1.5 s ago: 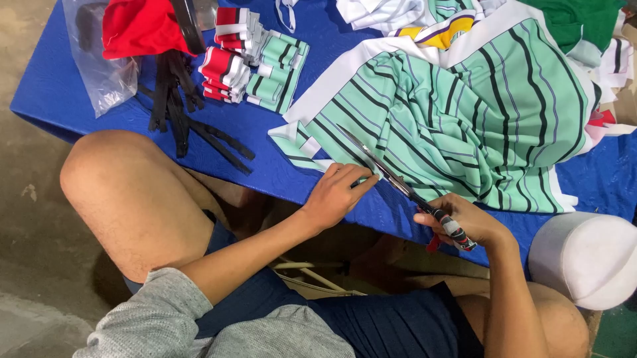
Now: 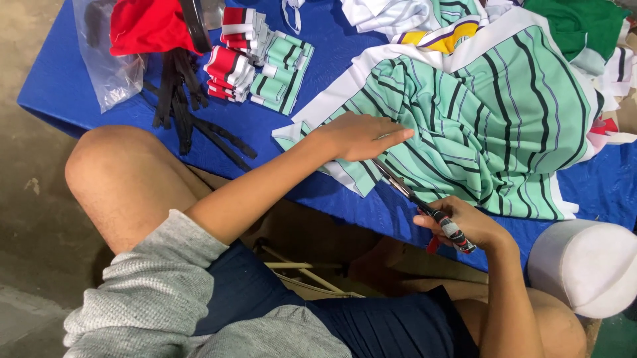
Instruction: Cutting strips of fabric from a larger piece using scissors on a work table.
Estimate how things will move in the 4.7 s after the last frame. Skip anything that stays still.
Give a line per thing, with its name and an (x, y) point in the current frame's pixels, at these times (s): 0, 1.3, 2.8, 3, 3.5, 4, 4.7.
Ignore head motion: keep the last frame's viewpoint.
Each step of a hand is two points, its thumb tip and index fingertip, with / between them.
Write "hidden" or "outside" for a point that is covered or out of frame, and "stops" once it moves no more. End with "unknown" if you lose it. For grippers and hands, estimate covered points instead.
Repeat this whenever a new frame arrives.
left hand: (411, 130)/(400, 131) (360, 196)/(365, 168) (366, 205)/(365, 177) (371, 208)/(364, 173) (368, 184)/(370, 182) (369, 188)/(378, 184) (407, 147)/(375, 162)

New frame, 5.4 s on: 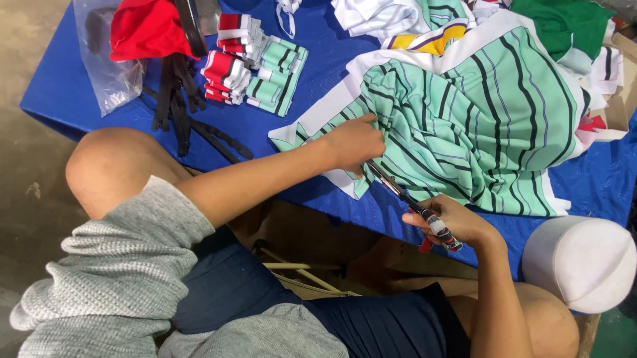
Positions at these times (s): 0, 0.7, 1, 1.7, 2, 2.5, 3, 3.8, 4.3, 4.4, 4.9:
large black scissors with cloth-wrapped handles: (398, 192) (399, 192) (402, 193) (379, 201) (371, 224) (370, 217) (361, 215) (353, 215) (349, 211) (350, 208) (349, 204)
left hand: (355, 175)/(362, 158) (356, 179)/(363, 158) (388, 198)/(397, 152) (324, 180)/(332, 175) (332, 148)/(330, 151) (326, 80)/(334, 41) (319, 134)/(308, 130) (318, 131)/(319, 125) (319, 147)/(320, 125) (318, 148)/(320, 126) (320, 134)/(323, 134)
right hand: (402, 225)/(424, 237) (406, 219)/(433, 233) (404, 219)/(429, 234) (399, 228)/(406, 258) (388, 258)/(397, 286) (375, 250)/(390, 281) (368, 241)/(374, 271) (351, 241)/(368, 263) (357, 243)/(354, 266) stops

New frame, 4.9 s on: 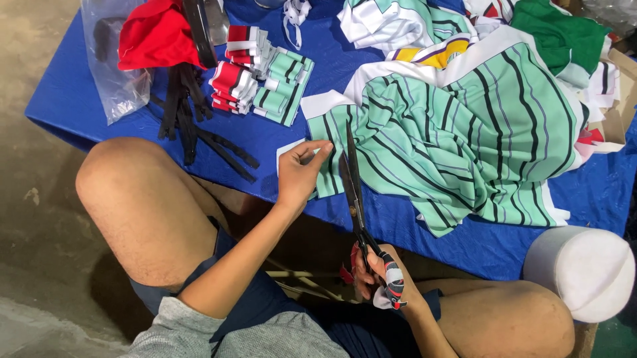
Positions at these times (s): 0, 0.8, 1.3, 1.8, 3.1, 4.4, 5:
left hand: (329, 145)/(332, 144) (333, 154)/(323, 127) (337, 141)/(329, 144) (334, 144)/(338, 142) (337, 145)/(342, 131) (325, 138)/(329, 121) (330, 142)/(334, 121)
right hand: (368, 252)/(364, 274) (372, 260)/(365, 275) (363, 260)/(362, 275) (371, 262)/(364, 274) (368, 261)/(371, 277) (368, 267)/(361, 280) (365, 266)/(362, 279)

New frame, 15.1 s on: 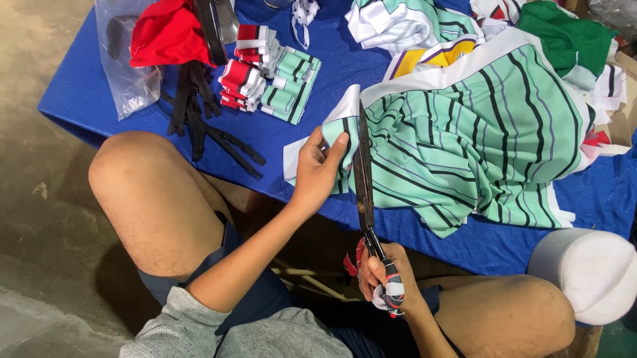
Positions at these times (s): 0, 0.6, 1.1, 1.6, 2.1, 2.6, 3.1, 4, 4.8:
left hand: (343, 137)/(348, 128) (350, 143)/(353, 135) (347, 143)/(349, 129) (347, 142)/(350, 136) (348, 144)/(350, 139) (353, 148)/(354, 133) (355, 149)/(356, 135) (350, 144)/(353, 136) (350, 144)/(353, 132)

